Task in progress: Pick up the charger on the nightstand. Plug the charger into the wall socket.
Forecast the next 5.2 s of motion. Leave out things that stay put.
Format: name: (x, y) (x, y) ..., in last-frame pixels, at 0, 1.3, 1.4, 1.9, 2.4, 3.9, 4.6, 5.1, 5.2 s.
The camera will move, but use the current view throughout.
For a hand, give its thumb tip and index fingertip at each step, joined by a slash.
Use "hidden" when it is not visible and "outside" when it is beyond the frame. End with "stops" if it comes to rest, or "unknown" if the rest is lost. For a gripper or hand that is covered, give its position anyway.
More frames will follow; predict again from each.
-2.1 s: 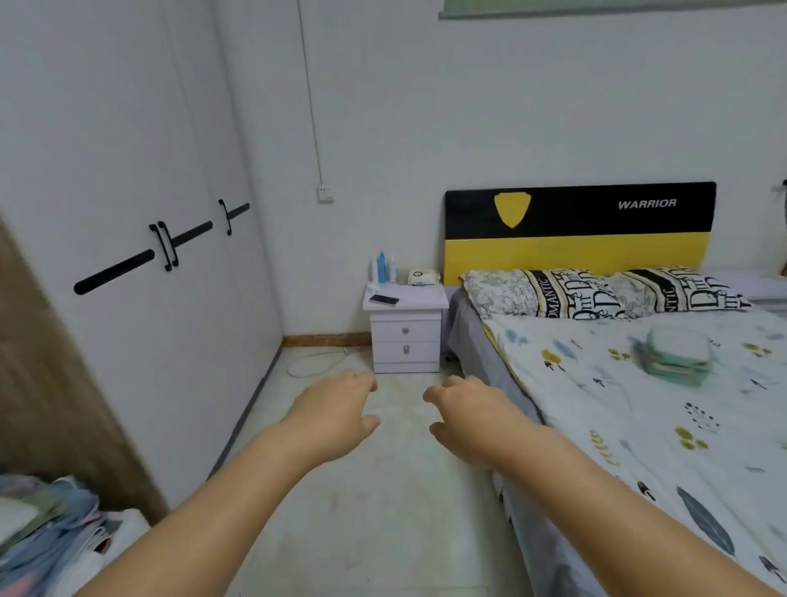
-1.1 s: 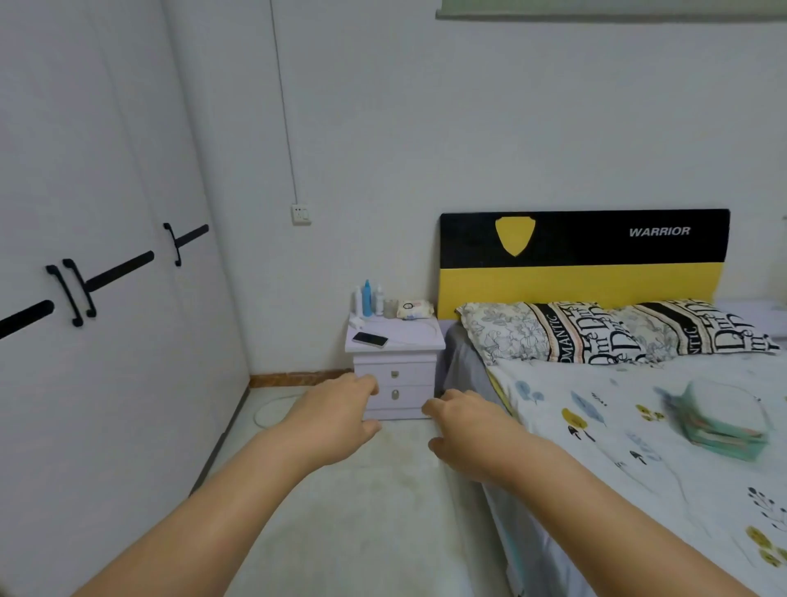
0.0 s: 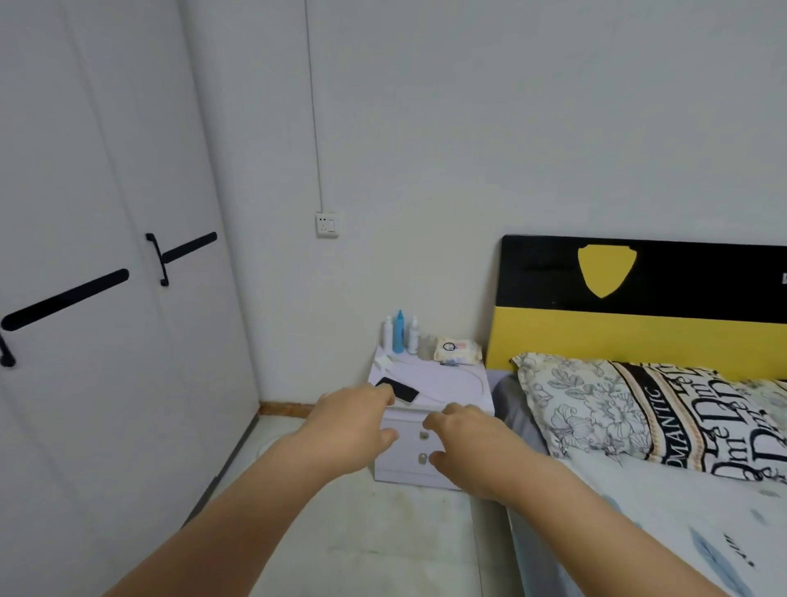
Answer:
white charger plug: (382, 362) (382, 362) (382, 362) (382, 362) (382, 362) (379, 361) (369, 293) (346, 243) (341, 236)
white charging cable: hidden (403, 393) (403, 393) (403, 393) (403, 393) (403, 393) (420, 325) (364, 282) (356, 274)
left hand: (397, 422)/(393, 395) (383, 295)/(379, 290) (374, 287)/(372, 282) (361, 279)/(359, 273) (360, 285)/(359, 283) (362, 353)/(364, 355) (361, 308)/(362, 308) (346, 251)/(343, 249) (343, 244)/(339, 243)
right hand: (430, 446)/(426, 421) (403, 299)/(401, 296) (395, 291)/(392, 288) (381, 278)/(380, 277) (382, 282)/(381, 283) (379, 363)/(388, 356) (364, 294)/(372, 291) (341, 241)/(348, 243) (337, 234)/(342, 238)

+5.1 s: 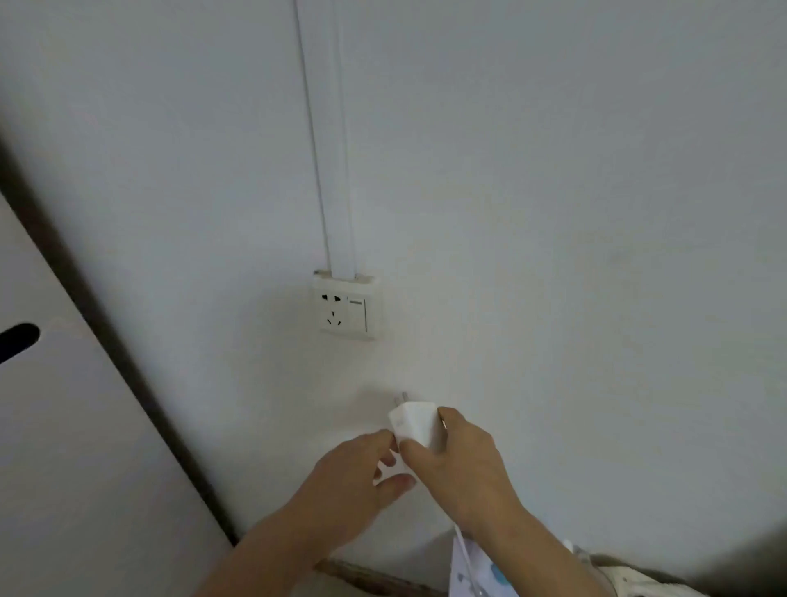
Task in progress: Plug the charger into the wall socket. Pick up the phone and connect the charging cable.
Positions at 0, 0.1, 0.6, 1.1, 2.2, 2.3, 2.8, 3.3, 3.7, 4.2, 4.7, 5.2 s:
white charger plug: (417, 423) (404, 405) (358, 347) (350, 333) (351, 323) (348, 327) stops
white charging cable: (466, 556) (443, 526) (366, 468) (343, 446) (316, 457) (311, 463) outside outside outside outside (469, 591) outside
left hand: (417, 473)/(408, 460) (409, 452)/(395, 441) (353, 362)/(345, 367) (340, 346)/(328, 359) (334, 327)/(315, 347) (328, 336)/(317, 355) (340, 445)/(346, 451) outside outside outside outside/(459, 590) outside
right hand: (404, 434)/(424, 415) (389, 414)/(407, 403) (346, 352)/(348, 364) (337, 332)/(326, 351) (344, 314)/(331, 345) (355, 328)/(336, 360) (376, 489)/(368, 485) outside outside outside outside outside

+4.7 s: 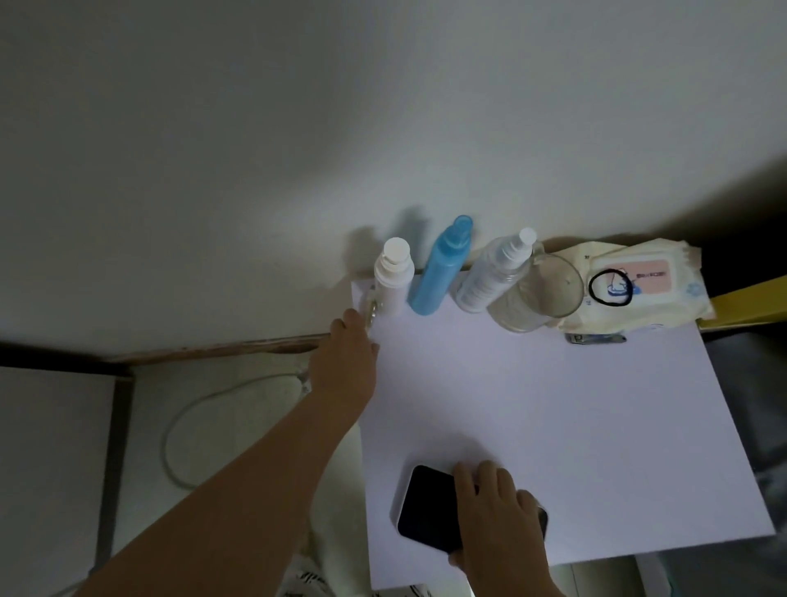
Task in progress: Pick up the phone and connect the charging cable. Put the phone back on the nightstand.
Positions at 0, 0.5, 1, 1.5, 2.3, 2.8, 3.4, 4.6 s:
black smartphone: (453, 512) (451, 524) (479, 486) (608, 376) hidden (697, 355) (662, 429) (540, 458)
white charging cable: (370, 315) (346, 337) (373, 412) (404, 442) (399, 420) (406, 421) (386, 560) (386, 560)
left hand: (372, 340)/(352, 324) (339, 357)/(332, 357) (375, 442)/(387, 458) (396, 532)/outside unknown
right hand: (451, 537)/(455, 458) (454, 517)/(460, 493) (494, 441)/(490, 451) (625, 321)/(597, 301) (658, 250)/(700, 206) (645, 266)/(701, 202) (619, 326)/(580, 276) (563, 447)/(524, 412)

